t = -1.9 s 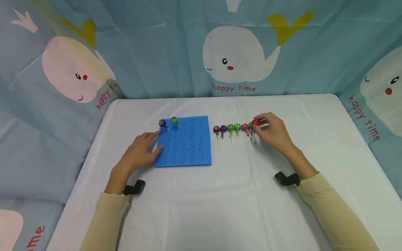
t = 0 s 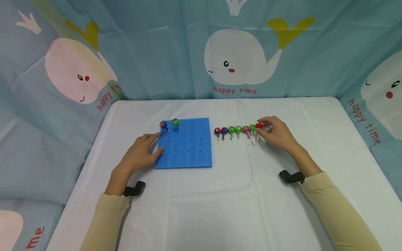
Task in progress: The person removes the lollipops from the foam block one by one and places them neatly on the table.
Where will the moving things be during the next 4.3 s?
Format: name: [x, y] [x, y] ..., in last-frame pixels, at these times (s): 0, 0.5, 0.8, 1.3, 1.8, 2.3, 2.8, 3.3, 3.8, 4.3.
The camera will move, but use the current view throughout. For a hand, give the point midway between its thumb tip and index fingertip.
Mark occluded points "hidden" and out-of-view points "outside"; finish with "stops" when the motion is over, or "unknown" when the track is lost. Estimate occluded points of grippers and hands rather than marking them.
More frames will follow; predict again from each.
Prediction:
right hand: [255, 126] [254, 122] [250, 119] [234, 120] [210, 122] [192, 124] [179, 124] [170, 123] [167, 124] [170, 123]

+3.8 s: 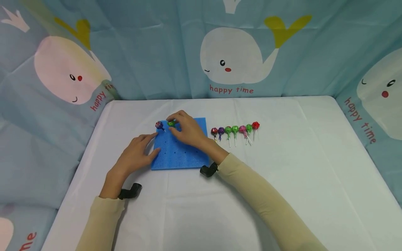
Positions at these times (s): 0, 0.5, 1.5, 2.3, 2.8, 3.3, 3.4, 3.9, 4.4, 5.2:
green lollipop: [171, 124] [173, 123] [172, 122] [187, 119] [200, 120] [216, 114] [220, 114] [234, 118] [253, 117] [263, 122]
right hand: [163, 125] [166, 123] [166, 121] [180, 118] [195, 119] [212, 114] [215, 114] [230, 117] [250, 116] [259, 120]

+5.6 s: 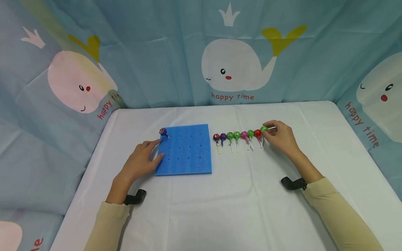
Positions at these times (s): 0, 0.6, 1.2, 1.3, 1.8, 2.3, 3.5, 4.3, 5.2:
right hand: [261, 129] [262, 132] [263, 131] [263, 130] [260, 127] [250, 128] [208, 132] [176, 133] [158, 133]

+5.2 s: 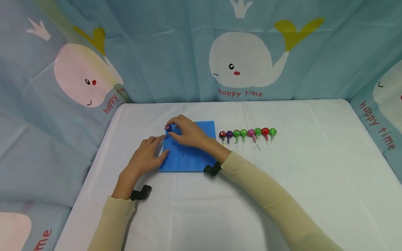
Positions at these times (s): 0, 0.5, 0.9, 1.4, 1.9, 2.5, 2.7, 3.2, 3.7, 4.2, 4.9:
purple lollipop: [168, 128] [169, 128] [168, 129] [170, 127] [176, 123] [191, 124] [197, 127] [210, 130] [225, 130] [243, 131] [263, 128]
right hand: [163, 130] [161, 129] [163, 129] [163, 128] [170, 124] [186, 125] [192, 128] [206, 131] [221, 131] [239, 131] [259, 129]

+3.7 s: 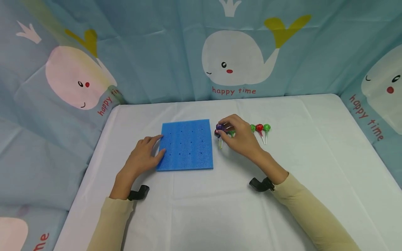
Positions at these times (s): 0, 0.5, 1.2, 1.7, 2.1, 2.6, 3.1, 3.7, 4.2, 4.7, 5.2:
purple lollipop: [220, 128] [237, 128] [256, 125] [263, 123] [266, 123] [273, 125] [277, 125] [277, 126] stops
right hand: [215, 129] [233, 128] [253, 125] [260, 123] [263, 123] [270, 124] [274, 125] [273, 126] [272, 126] [275, 123] [280, 123]

